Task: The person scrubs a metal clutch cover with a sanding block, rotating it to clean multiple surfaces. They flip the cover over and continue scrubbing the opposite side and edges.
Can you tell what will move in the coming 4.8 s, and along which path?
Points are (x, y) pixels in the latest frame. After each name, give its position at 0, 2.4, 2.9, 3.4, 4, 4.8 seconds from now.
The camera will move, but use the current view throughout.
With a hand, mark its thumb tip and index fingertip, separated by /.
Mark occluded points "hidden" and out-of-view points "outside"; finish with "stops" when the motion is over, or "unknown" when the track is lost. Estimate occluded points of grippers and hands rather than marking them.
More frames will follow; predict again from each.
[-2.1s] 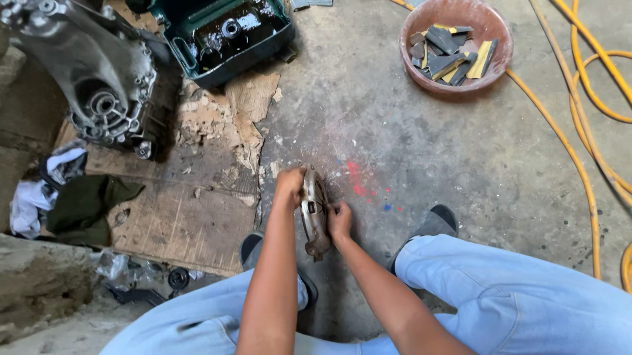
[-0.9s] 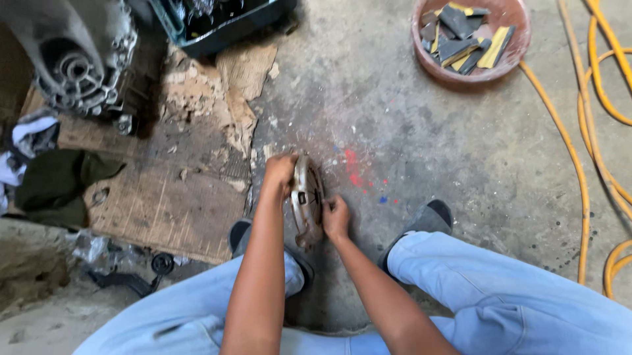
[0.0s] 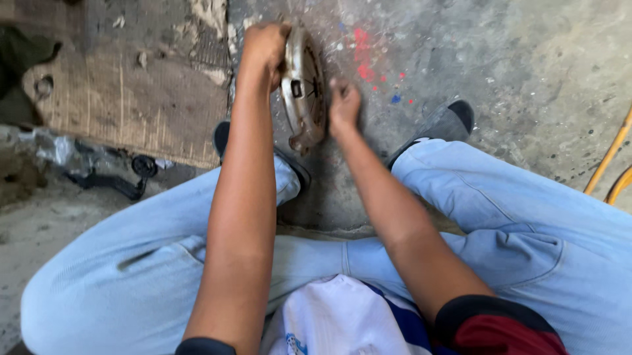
metal clutch cover: (304, 87) hidden hidden (284, 90) (296, 70) (293, 88)
folded sandpaper piece: (334, 89) (312, 115) (304, 128) (319, 122) hidden hidden
right hand: (330, 68)/(332, 78) (308, 111)/(307, 103) (309, 130)/(299, 125) (324, 127)/(311, 121) (270, 95)/(266, 57) (308, 44)/(310, 26)

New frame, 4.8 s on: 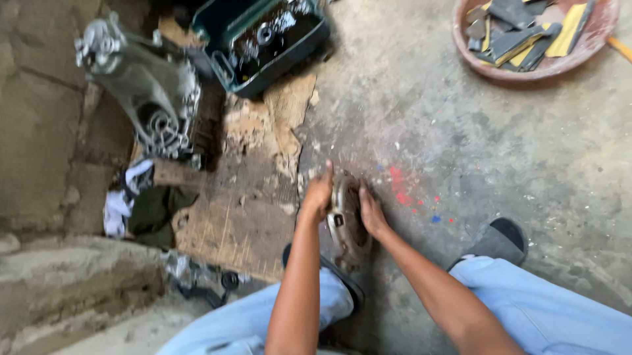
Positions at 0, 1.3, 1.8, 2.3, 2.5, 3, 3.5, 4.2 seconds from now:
metal clutch cover: (348, 219) (346, 218) (349, 218) (354, 215) (358, 207) (326, 231) (369, 215) (378, 235)
folded sandpaper piece: hidden hidden hidden hidden hidden (323, 217) (407, 192) hidden
left hand: (330, 157)/(329, 176) (318, 167)/(333, 181) (305, 171)/(347, 176) (343, 168)/(357, 186) (357, 162)/(365, 169) (288, 201)/(310, 203) (327, 210)/(327, 218) (414, 153)/(405, 163)
right hand: (356, 188)/(359, 174) (362, 193)/(359, 180) (352, 181)/(344, 172) (357, 197)/(354, 189) (363, 192)/(359, 185) (312, 211)/(309, 205) (400, 185)/(400, 179) (430, 118)/(435, 137)

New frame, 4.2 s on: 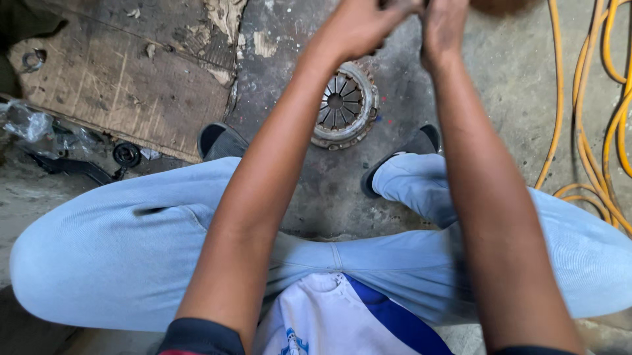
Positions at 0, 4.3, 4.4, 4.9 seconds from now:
metal clutch cover: (342, 105) (334, 107) (331, 114) (321, 129)
folded sandpaper piece: hidden hidden (404, 57) (372, 93)
left hand: (418, 4)/(394, 23) (327, 40)/(323, 46) (327, 47)/(325, 46) (333, 65)/(330, 57)

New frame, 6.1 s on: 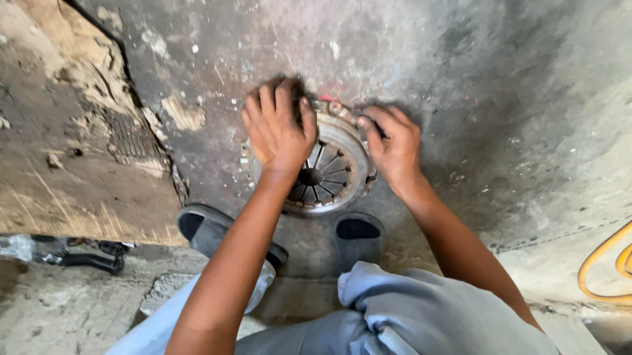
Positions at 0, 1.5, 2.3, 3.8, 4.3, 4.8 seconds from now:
reddish plastic basin of sandpaper: hidden hidden hidden (616, 96) (531, 141) (531, 141)
folded sandpaper piece: (363, 118) (372, 121) (414, 113) hidden hidden hidden
right hand: (361, 118)/(364, 108) (366, 120)/(372, 117) (409, 117)/(428, 118) (521, 67)/(539, 42) unknown

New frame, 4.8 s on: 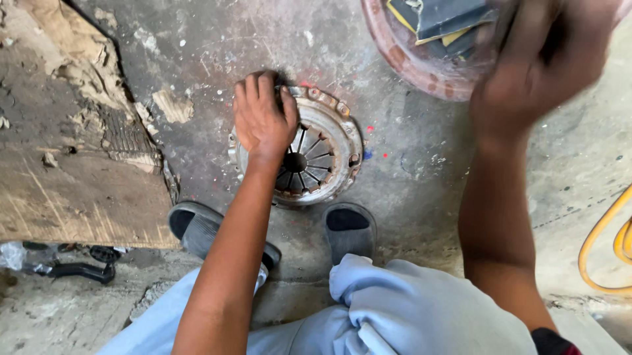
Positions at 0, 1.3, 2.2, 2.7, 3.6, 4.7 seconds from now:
folded sandpaper piece: hidden (299, 99) (367, 112) (347, 111) (360, 104) (313, 105)
left hand: (284, 89)/(274, 75) (253, 79)/(251, 77) (256, 81)/(252, 78) (255, 83)/(251, 79) (257, 84)/(252, 79) (236, 92)/(236, 85)

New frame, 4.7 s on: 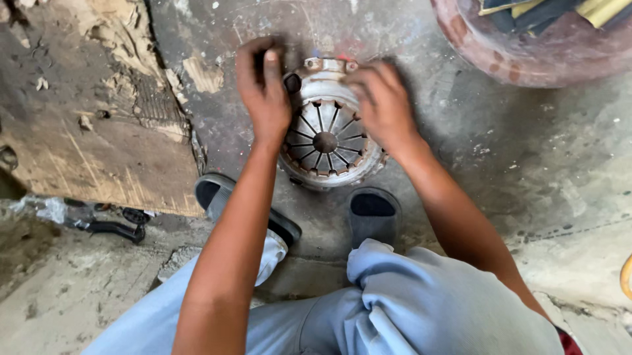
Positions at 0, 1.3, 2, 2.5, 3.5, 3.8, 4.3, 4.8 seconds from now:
metal clutch cover: (327, 126) (334, 112) (335, 113) (329, 109) (336, 178) (304, 166) (284, 140) (298, 136)
folded sandpaper piece: (350, 78) (382, 92) (382, 104) (417, 102) (421, 149) (407, 151) (389, 141) (402, 134)
left hand: (269, 59)/(269, 52) (329, 126)/(261, 91) (330, 137)/(265, 96) (355, 152)/(339, 128) (353, 181)/(322, 160) (298, 182)/(289, 143) (244, 132)/(251, 100) (315, 160)/(288, 110)
right hand: (360, 85)/(360, 78) (350, 119)/(393, 81) (349, 132)/(394, 84) (421, 100)/(430, 83) (422, 148)/(407, 135) (425, 145)/(408, 143) (386, 144)/(397, 140) (393, 135)/(396, 137)

